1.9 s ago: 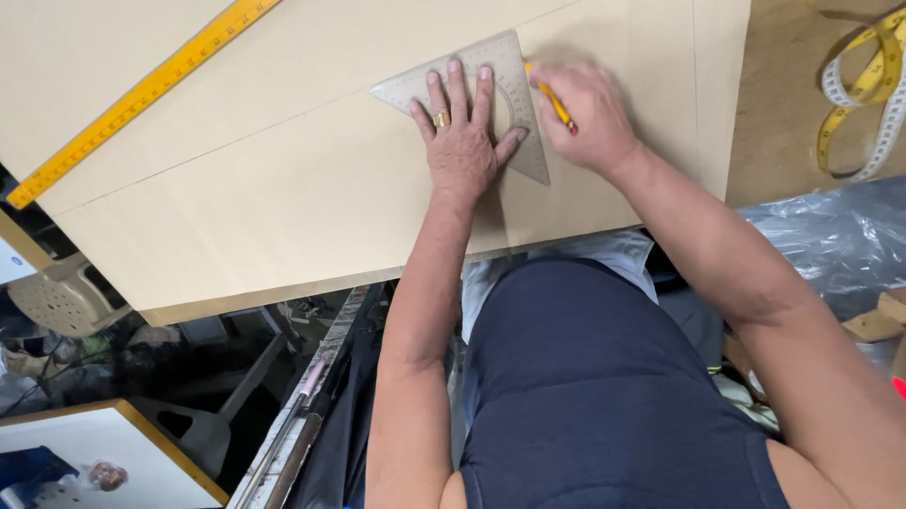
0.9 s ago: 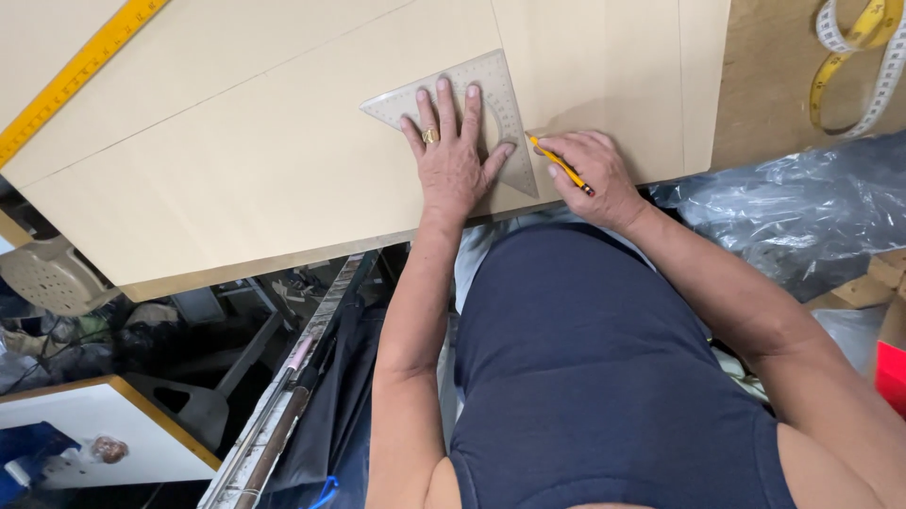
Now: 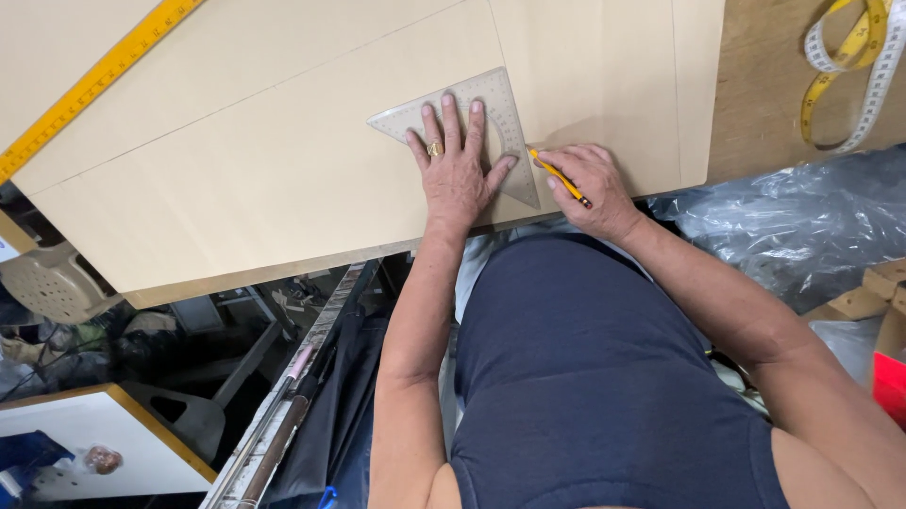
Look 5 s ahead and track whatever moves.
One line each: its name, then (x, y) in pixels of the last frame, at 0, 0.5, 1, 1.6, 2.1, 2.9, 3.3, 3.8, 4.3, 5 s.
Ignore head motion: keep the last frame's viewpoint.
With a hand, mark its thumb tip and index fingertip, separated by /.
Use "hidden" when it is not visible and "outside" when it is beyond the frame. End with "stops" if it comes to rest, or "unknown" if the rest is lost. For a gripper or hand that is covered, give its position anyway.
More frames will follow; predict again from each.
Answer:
clear triangular set square: (474, 130) (475, 130) (456, 119) (403, 132) (410, 132) outside outside stops
yellow pencil: (561, 177) (563, 196) (572, 87) outside outside (587, 87) (530, 91) (585, 58) (551, 73) (547, 77)
long yellow ruler: (133, 48) (133, 48) (133, 48) outside outside stops
left hand: (517, 156)/(477, 102) (520, 157)/(478, 104) (472, 138)/(433, 85) (401, 183)/(364, 166) (415, 186)/(377, 143) (473, 23)/outside (482, 10)/outside stops
right hand: (552, 180)/(539, 157) (555, 192)/(538, 175) (552, 105)/(547, 68) outside outside (575, 96)/(574, 68) (524, 94)/(509, 86) (578, 61)/(565, 26) (544, 78)/(531, 56) (539, 82)/(525, 57)

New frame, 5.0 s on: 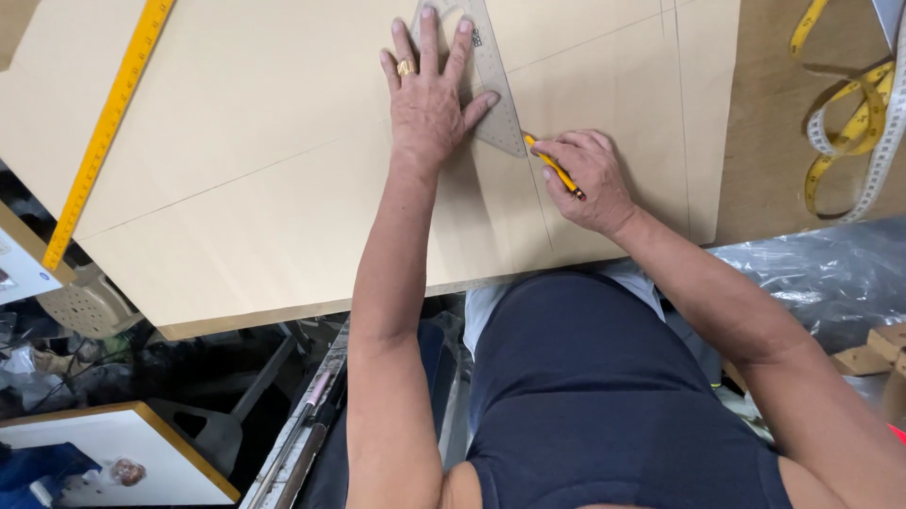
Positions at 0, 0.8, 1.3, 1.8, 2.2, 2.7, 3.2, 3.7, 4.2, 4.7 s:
clear triangular set square: (467, 64) (461, 52) (455, 45) (460, 49) (461, 46) outside outside outside outside outside
yellow pencil: (555, 167) (536, 109) outside outside (584, 99) outside outside outside outside outside
left hand: (496, 97)/(466, 21) (495, 98)/(464, 22) (494, 97)/(461, 20) (496, 100)/(463, 22) (496, 95)/(464, 15) (467, 13)/outside (470, 18)/outside stops
right hand: (548, 170)/(535, 149) (524, 106)/(510, 90) outside outside (569, 102)/(542, 95) outside outside outside outside outside

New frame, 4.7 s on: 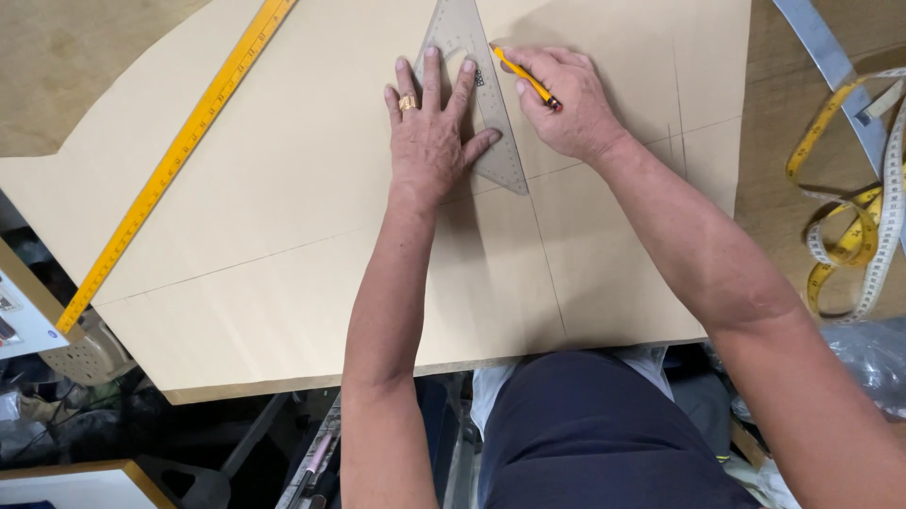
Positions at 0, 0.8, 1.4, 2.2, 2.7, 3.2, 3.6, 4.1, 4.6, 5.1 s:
clear triangular set square: (466, 89) (463, 93) (467, 92) (486, 236) (475, 270) (453, 285) (319, 308) (298, 281) (301, 274) (305, 270)
yellow pencil: (527, 78) (497, 24) (725, 279) hidden hidden (701, 255) (488, 322) (392, 313) (343, 291) (319, 283)
left hand: (499, 136)/(470, 62) (498, 138)/(468, 65) (496, 137)/(471, 70) (515, 263)/(487, 208) (504, 301)/(469, 251) (471, 315)/(435, 271) (349, 327)/(305, 284) (329, 309)/(292, 259) (334, 302)/(297, 250) (339, 298)/(301, 247)
right hand: (524, 87)/(505, 52) (491, 24)/outside (722, 285)/(702, 292) outside unknown

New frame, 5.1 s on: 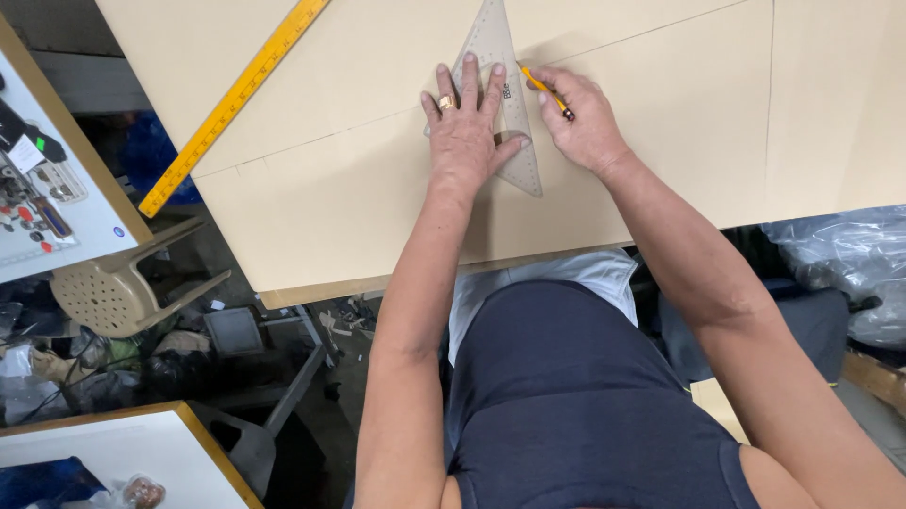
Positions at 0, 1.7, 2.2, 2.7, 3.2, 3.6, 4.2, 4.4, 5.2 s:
clear triangular set square: (494, 102) (463, 148) (451, 144) (393, 149) (358, 185) (393, 207) (371, 192) (378, 188) (382, 174)
yellow pencil: (545, 91) hidden (516, 155) (495, 155) (491, 208) (452, 227) (371, 230) (358, 255) (352, 249)
long yellow ruler: (256, 73) (256, 73) (298, 23) (119, 129) stops
left hand: (527, 141)/(499, 66) (390, 149)/(359, 134) (218, 94)/(213, 66) (351, 195)/(326, 157) (356, 224)/(329, 195) (381, 252)/(348, 228) (371, 258)/(351, 232) (359, 250)/(357, 242) (363, 241)/(348, 218)
right hand: (544, 97)/(529, 72) (722, 91)/(714, 77) (495, 180)/(502, 149) (474, 182)/(481, 144) (479, 226)/(470, 195) (448, 242)/(432, 214) (369, 242)/(354, 216) (371, 265)/(354, 221) (382, 202)/(418, 146)

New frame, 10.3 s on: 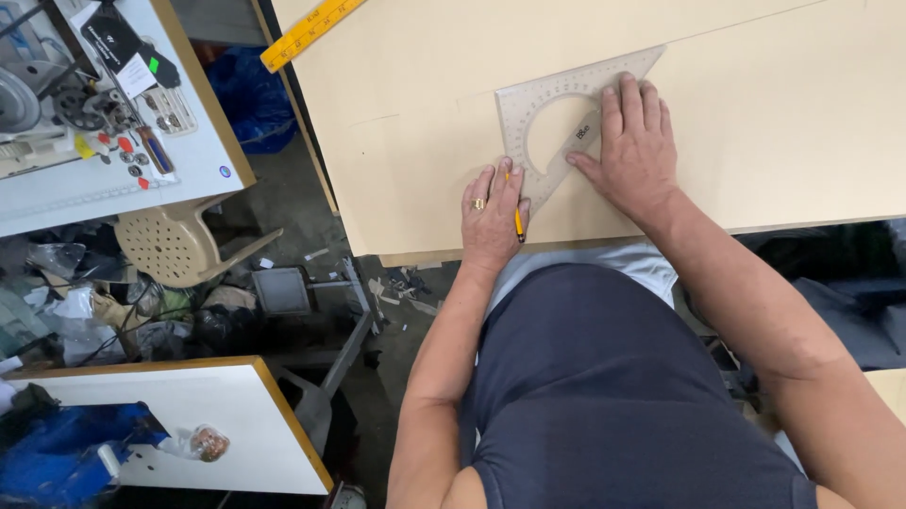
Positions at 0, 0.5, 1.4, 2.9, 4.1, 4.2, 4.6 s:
clear triangular set square: (563, 120) (562, 120) (562, 120) (533, 130) (525, 129) stops
yellow pencil: (515, 208) (517, 210) (484, 147) (489, 208) (481, 212) stops
left hand: (524, 197)/(518, 169) (525, 199)/(520, 168) (485, 150)/(484, 126) (503, 215)/(492, 187) (492, 214)/(485, 190) stops
right hand: (569, 157)/(611, 87) (565, 153)/(537, 106) (544, 182)/(529, 116) (518, 188)/(506, 123) (533, 157)/(588, 86) stops

